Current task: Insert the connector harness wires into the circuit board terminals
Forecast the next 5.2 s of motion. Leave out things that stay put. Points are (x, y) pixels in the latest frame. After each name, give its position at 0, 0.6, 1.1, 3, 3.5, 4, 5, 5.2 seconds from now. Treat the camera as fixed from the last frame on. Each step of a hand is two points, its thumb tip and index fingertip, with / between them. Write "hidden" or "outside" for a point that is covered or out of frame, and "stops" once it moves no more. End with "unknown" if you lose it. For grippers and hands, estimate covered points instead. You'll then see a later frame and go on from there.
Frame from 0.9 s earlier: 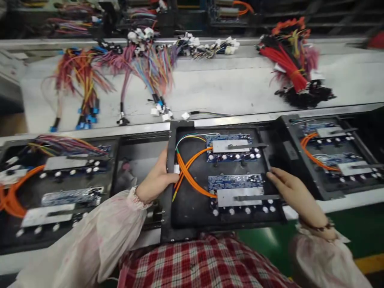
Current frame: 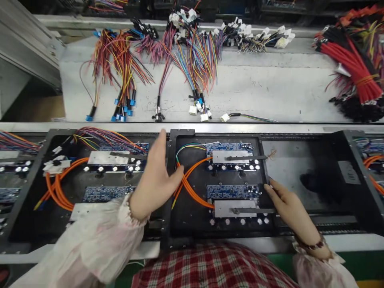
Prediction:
black tray with two circuit boards: (217, 182) (209, 180) stops
wire harness with white connectors: (194, 90) (179, 58) (196, 117) (183, 139) (184, 137) stops
left hand: (182, 164)/(167, 127) (187, 69)/(190, 61) (213, 133)/(195, 116) (193, 138)/(186, 139) unknown
right hand: (264, 187)/(260, 179) (275, 166)/(267, 155) (231, 183)/(234, 209) (230, 142)/(231, 141) (240, 143)/(238, 143) (237, 143)/(235, 143) stops

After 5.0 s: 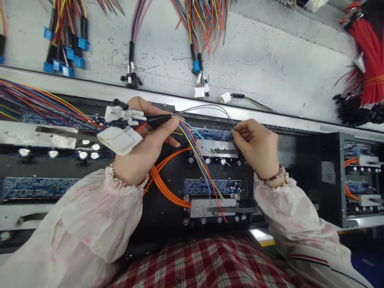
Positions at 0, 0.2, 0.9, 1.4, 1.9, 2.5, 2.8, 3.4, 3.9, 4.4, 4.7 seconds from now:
left hand: (183, 121)/(165, 119) (182, 119)/(165, 120) (182, 121)/(161, 118) (181, 119)/(161, 116) (180, 119)/(159, 117) (183, 117)/(160, 113) (184, 120)/(158, 115) (181, 119)/(158, 115) (181, 118)/(163, 115) stops
right hand: (236, 134)/(234, 133) (233, 135)/(232, 134) (231, 142)/(230, 144) (223, 133)/(221, 132) (225, 135)/(225, 135) (255, 141)/(253, 141) (257, 144)/(254, 143) (227, 169)/(227, 169) (238, 133)/(236, 132) stops

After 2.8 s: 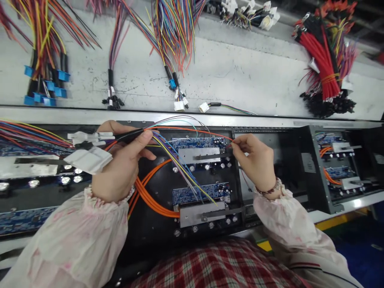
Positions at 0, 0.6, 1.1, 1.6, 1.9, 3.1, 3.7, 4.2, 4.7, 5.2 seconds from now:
right hand: (235, 146)/(234, 145) (211, 173)/(212, 173) (218, 138)/(216, 137) (219, 140)/(217, 139) (217, 140)/(215, 139) (180, 141)/(177, 142) (197, 151)/(197, 149) (222, 141)/(219, 140) (220, 141)/(216, 140) (194, 148)/(194, 150)

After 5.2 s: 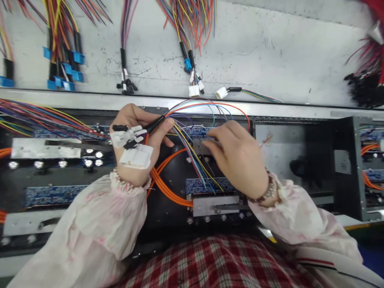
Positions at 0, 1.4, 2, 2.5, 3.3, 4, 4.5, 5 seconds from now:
right hand: (210, 139)/(210, 141) (217, 128)/(214, 127) (216, 130)/(213, 129) (216, 130)/(215, 127) (219, 130)/(216, 128) (219, 129)/(214, 129) (210, 143)/(209, 146) (234, 132)/(232, 131)

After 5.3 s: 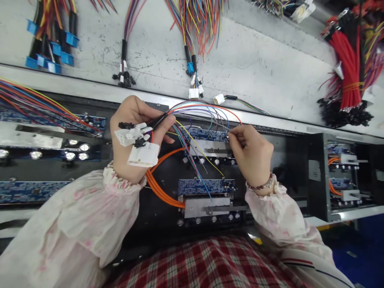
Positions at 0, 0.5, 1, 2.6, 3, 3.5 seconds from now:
left hand: (181, 117)/(159, 118) (183, 120)/(158, 120) (183, 121)/(158, 121) (179, 120)/(154, 121) stops
right hand: (232, 135)/(230, 135) (236, 136)/(233, 133) (238, 136)/(236, 132) (227, 170)/(221, 168) (229, 166)/(230, 166) unknown

